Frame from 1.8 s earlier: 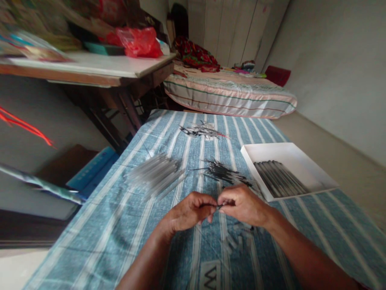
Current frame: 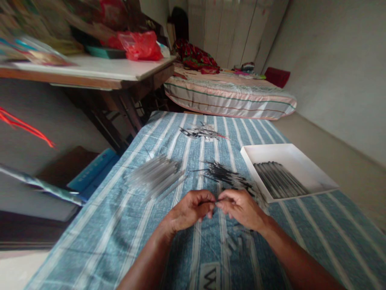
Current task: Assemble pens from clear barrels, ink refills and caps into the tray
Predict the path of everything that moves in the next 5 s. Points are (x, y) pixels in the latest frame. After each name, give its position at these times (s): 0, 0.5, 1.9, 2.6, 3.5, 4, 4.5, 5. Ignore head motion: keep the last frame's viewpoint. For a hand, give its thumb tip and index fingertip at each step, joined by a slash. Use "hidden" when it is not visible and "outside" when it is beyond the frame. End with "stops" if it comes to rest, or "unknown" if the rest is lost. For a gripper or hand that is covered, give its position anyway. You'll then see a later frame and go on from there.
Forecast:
clear pen barrel: (211, 202) (212, 204) (197, 185) (185, 179) (189, 180) (190, 180) (196, 184) (195, 184)
translucent pen cap: hidden hidden hidden hidden hidden (238, 202) (227, 194) (225, 198)
black pen tip: hidden hidden (202, 165) (176, 162) (180, 162) (183, 162) (183, 168) (181, 168)
left hand: (216, 207)/(215, 211) (215, 208)/(216, 211) (202, 184)/(198, 189) (192, 177)/(184, 181) (195, 178)/(190, 184) (198, 181)/(191, 185) (201, 182)/(197, 187) (200, 182)/(198, 186)
right hand: (216, 202)/(222, 212) (216, 202)/(224, 212) (227, 190)/(229, 198) (219, 184)/(219, 187) (247, 200)/(239, 198) (236, 203)/(235, 204) (225, 200)/(221, 196) (223, 198)/(222, 198)

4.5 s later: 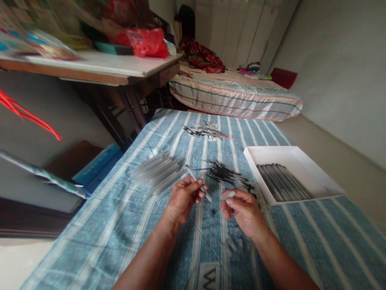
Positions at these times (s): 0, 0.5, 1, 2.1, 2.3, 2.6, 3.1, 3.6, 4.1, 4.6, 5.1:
clear pen barrel: (198, 183) (198, 183) (199, 184) (207, 186) (230, 183) (272, 186) hidden hidden hidden hidden hidden
clear pen barrel: hidden hidden hidden hidden hidden hidden (176, 176) (182, 183) (194, 187) (196, 189) (189, 184)
translucent pen cap: (229, 194) (227, 199) (222, 203) (216, 199) (243, 194) hidden hidden hidden hidden hidden hidden
left hand: (204, 181)/(200, 186) (203, 181)/(200, 185) (204, 182)/(201, 185) (214, 186)/(212, 190) (216, 186)/(213, 189) (184, 176)/(182, 176) (181, 183)/(179, 187) (188, 183)/(191, 185) (203, 188)/(206, 187) (204, 190)/(207, 190) (196, 186)/(198, 181)
right hand: (227, 200)/(224, 197) (225, 198)/(225, 198) (222, 205)/(221, 200) (214, 201)/(215, 200) (241, 194)/(238, 195) (276, 187)/(275, 188) (259, 189)/(256, 189) (243, 186)/(237, 189) (247, 201)/(240, 201) (231, 187)/(231, 191) (232, 188)/(232, 191)

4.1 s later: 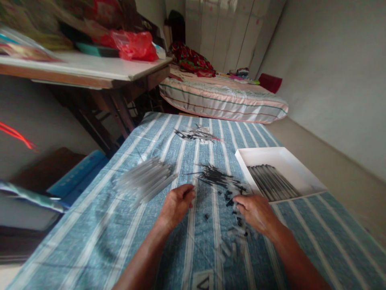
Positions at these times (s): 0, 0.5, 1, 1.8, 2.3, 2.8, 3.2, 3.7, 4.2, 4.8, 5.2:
clear pen barrel: (186, 193) (188, 195) (181, 190) (186, 195) (191, 210) (195, 201) (196, 203) (198, 206) (200, 206) (204, 208) (205, 210)
black ink refill: hidden hidden (211, 186) (213, 193) (216, 205) hidden hidden hidden hidden hidden hidden
black pen tip: hidden hidden hidden hidden hidden hidden hidden (226, 204) (224, 209) (215, 206) (213, 209)
left hand: (196, 194)/(199, 192) (196, 196)/(199, 196) (188, 192)/(191, 187) (194, 199)/(199, 193) (200, 216)/(204, 214) (204, 204)/(207, 197) (205, 206)/(209, 200) (208, 210)/(211, 205) (209, 212)/(213, 208) (209, 216)/(214, 209) (209, 217)/(213, 211)
right hand: (240, 205)/(233, 205) (224, 191)/(224, 195) (225, 192)/(225, 195) (233, 195)/(234, 200) (239, 201)/(239, 205) (234, 201)/(236, 207) (239, 208)/(235, 210) (230, 206)/(230, 208) (223, 212)/(224, 215) (214, 210)/(216, 210) (212, 213)/(215, 213)

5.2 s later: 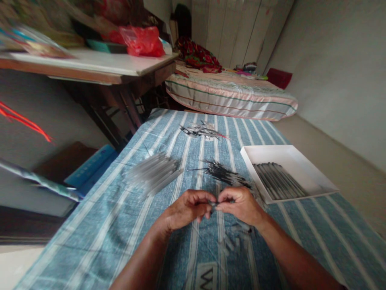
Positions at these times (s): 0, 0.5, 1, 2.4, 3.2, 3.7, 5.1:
clear pen barrel: (209, 204) (209, 207) (209, 207) (209, 204) (207, 193) (196, 186) (197, 189)
black pen tip: (217, 204) (215, 207) hidden hidden (217, 184) (197, 169) (179, 173)
left hand: (214, 211)/(217, 206) (213, 213)/(216, 212) (212, 215)/(216, 216) (213, 211)/(212, 209) (210, 199)/(206, 202) (205, 187)/(198, 188) (199, 182)/(194, 184)
right hand: (216, 207)/(220, 208) (216, 211)/(217, 210) (214, 206)/(222, 217) (212, 200)/(221, 214) (234, 186)/(238, 194) (238, 204)/(238, 209) (211, 206)/(213, 204)

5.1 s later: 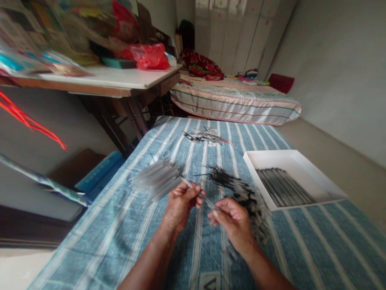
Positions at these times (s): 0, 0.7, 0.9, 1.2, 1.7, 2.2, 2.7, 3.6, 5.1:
clear pen barrel: (200, 194) (202, 190) (241, 183) (272, 184) hidden hidden hidden hidden hidden
clear pen barrel: hidden hidden hidden hidden hidden hidden hidden (183, 181) (219, 206)
black ink refill: hidden hidden hidden hidden hidden hidden hidden (200, 175) (238, 197)
translucent pen cap: (214, 208) (213, 201) (251, 195) hidden hidden hidden hidden hidden hidden
left hand: (202, 187)/(198, 190) (210, 189)/(206, 191) (210, 188)/(209, 187) (207, 187)/(206, 191) (182, 185)/(180, 184) (168, 196)/(169, 197) (170, 194)/(171, 196) (199, 179)/(196, 174) (227, 209)/(231, 209)
right hand: (214, 212)/(216, 210) (217, 205)/(217, 211) (252, 196)/(248, 199) (281, 190)/(278, 194) unknown

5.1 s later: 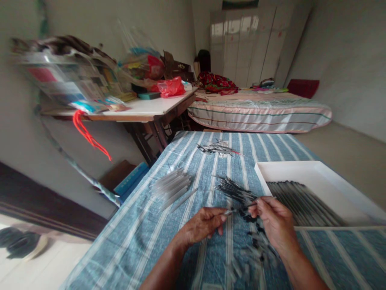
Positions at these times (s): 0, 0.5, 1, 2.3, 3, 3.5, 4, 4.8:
clear pen barrel: (222, 214) (229, 215) (209, 228) (201, 223) (198, 217) (199, 215) (200, 217) (213, 212)
left hand: (229, 218)/(235, 220) (231, 220)/(233, 228) (220, 215)/(227, 207) (211, 208)/(217, 202) (208, 205)/(211, 199) (208, 203)/(211, 197) (208, 205)/(212, 198) (216, 212)/(222, 206)
right hand: (259, 202)/(256, 202) (245, 215)/(241, 204) (248, 204)/(245, 204) (244, 203)/(240, 203) (242, 202)/(239, 203) (240, 211)/(238, 215) (233, 208)/(234, 212) (227, 208)/(226, 207)

